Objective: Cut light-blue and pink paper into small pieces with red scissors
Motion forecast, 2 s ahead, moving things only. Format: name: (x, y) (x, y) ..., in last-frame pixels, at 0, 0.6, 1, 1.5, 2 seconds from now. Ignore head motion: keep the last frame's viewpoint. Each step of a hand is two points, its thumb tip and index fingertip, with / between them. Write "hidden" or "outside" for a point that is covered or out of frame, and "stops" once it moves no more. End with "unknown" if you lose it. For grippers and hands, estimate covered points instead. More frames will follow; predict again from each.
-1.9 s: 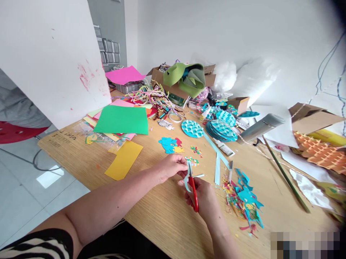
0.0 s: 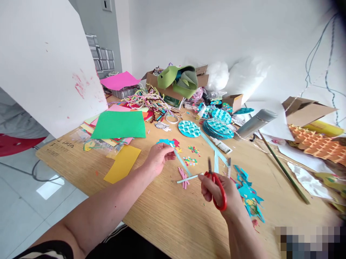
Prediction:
red-handled scissors: (215, 183) (213, 183) (220, 176) (250, 176) (243, 175)
light-blue paper strip: (181, 160) (190, 168) (192, 170) (193, 177) (194, 195)
left hand: (176, 149)/(172, 150) (190, 164)/(183, 156) (188, 169)/(186, 164) (191, 174)/(188, 172) (190, 179)/(190, 179)
right hand: (197, 174)/(203, 187) (194, 177)/(200, 179) (204, 172)/(207, 177) (234, 162)/(232, 170) (229, 163)/(227, 170)

